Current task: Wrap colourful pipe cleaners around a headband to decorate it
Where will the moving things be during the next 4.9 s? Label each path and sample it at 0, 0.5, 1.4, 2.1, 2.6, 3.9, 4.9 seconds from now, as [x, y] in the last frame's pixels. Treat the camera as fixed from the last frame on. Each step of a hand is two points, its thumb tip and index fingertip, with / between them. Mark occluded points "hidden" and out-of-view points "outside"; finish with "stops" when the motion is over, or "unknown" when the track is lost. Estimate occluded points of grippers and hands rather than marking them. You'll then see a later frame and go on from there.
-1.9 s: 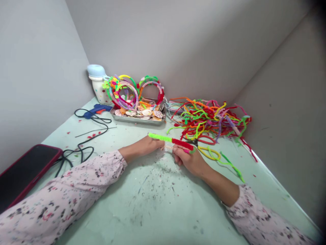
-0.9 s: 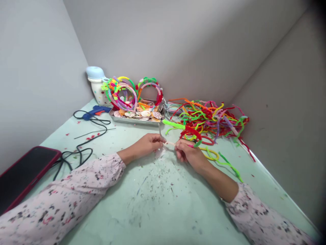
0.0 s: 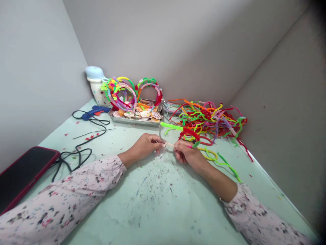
headband wrapped in colourful pipe cleaners: [180, 135] [183, 135] [179, 135] [176, 135] [176, 135] [169, 142] [161, 154]

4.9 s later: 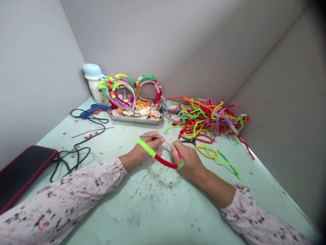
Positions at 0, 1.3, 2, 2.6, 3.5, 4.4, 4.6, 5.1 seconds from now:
headband wrapped in colourful pipe cleaners: [160, 153] [159, 155] [159, 155] [172, 141] [170, 141] [167, 145] [165, 146] [183, 128]
left hand: [164, 140]/[163, 142] [159, 140]/[163, 140] [158, 139]/[162, 142] [160, 142]/[164, 146] [162, 143]/[161, 148] [165, 141]/[160, 148] [166, 140]/[158, 147] [168, 142]/[169, 139]
right hand: [173, 148]/[175, 154] [172, 149]/[174, 154] [172, 149]/[173, 154] [177, 146]/[177, 155] [177, 147]/[177, 156] [176, 147]/[175, 154] [176, 148]/[175, 154] [180, 139]/[179, 146]

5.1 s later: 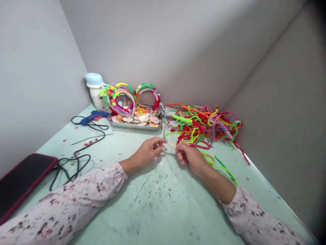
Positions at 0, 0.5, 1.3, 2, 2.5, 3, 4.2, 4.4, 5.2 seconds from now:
headband wrapped in colourful pipe cleaners: [181, 135] [178, 132] [179, 132] [177, 130] [176, 129] [173, 129] [170, 138] [169, 139] [169, 141]
left hand: [166, 149]/[167, 146] [166, 145]/[167, 147] [166, 144]/[168, 146] [166, 141]/[167, 143] [162, 137]/[161, 138] [160, 138]/[158, 139] [156, 133]/[158, 136] [156, 134]/[158, 137] [155, 137]/[158, 128]
right hand: [178, 146]/[177, 152] [177, 145]/[176, 152] [177, 146]/[176, 153] [178, 140]/[175, 142] [180, 140]/[180, 143] [180, 142]/[179, 144] [185, 139]/[182, 140] stops

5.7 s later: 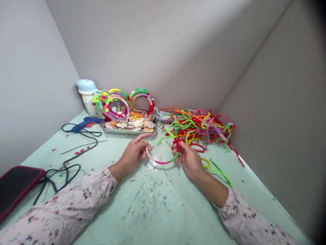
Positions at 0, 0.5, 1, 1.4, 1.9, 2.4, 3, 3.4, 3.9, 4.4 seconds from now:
headband wrapped in colourful pipe cleaners: [162, 148] [163, 149] [164, 151] [163, 152] [163, 153] [163, 152] [162, 152] [162, 152] [162, 152] [161, 155]
right hand: [181, 142]/[175, 146] [180, 141]/[174, 146] [180, 141]/[174, 146] [178, 143]/[175, 147] [178, 144]/[174, 147] [179, 145]/[174, 147] [178, 147]/[173, 147] [179, 148]/[173, 147] [179, 151]/[174, 147] [177, 151]/[173, 146]

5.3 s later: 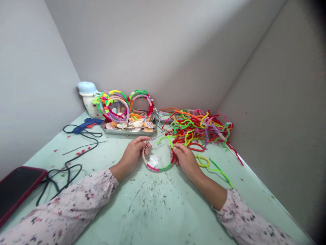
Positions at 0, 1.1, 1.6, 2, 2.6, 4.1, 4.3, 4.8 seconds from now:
headband wrapped in colourful pipe cleaners: [158, 155] [157, 158] [155, 158] [155, 159] [155, 159] [158, 162] stops
wavy lime green pipe cleaner: [218, 170] [218, 170] [218, 170] [217, 170] [215, 169] [210, 164] stops
twisted green and pale pink pipe cleaner: [227, 128] [227, 128] [227, 128] [227, 128] [227, 128] [227, 128] [222, 123] [211, 111]
left hand: [148, 143]/[151, 139] [148, 145]/[151, 139] [148, 144]/[151, 139] [148, 144]/[151, 139] [148, 144]/[151, 139] [150, 138]/[155, 141] [152, 140]/[156, 142] [154, 141]/[157, 144]
right hand: [174, 149]/[171, 147] [174, 149]/[171, 149] [171, 154]/[169, 150] [194, 159]/[195, 155] [206, 162]/[207, 165] [195, 123]/[193, 122] [202, 117]/[199, 117] [210, 113]/[207, 114]

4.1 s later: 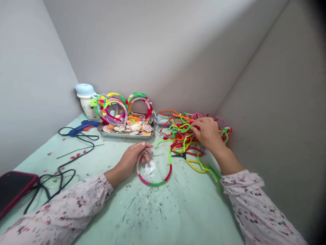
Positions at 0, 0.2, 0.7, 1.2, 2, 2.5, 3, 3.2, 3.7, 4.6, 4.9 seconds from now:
green pipe cleaner: hidden hidden hidden hidden hidden hidden hidden hidden hidden [180, 94] [176, 123]
twisted green and pale pink pipe cleaner: [225, 133] [220, 127] [210, 115] [215, 113] [206, 122] hidden hidden hidden hidden hidden [223, 135]
left hand: [147, 143]/[152, 146] [149, 144]/[153, 147] [151, 146]/[154, 149] [147, 143]/[155, 148] [150, 146]/[155, 149] [151, 148]/[155, 149] [152, 150]/[155, 150] [152, 150]/[154, 150] [148, 144]/[154, 149] [152, 149]/[156, 151] [153, 153]/[156, 152]
right hand: [193, 127]/[191, 126] [201, 122]/[198, 121] [209, 117]/[206, 118] [211, 117]/[208, 118] [204, 126]/[202, 128] [186, 108]/[186, 105] [192, 100]/[192, 101] [179, 111]/[181, 112] [175, 116]/[180, 120] [195, 95]/[187, 100] [189, 124]/[186, 125]

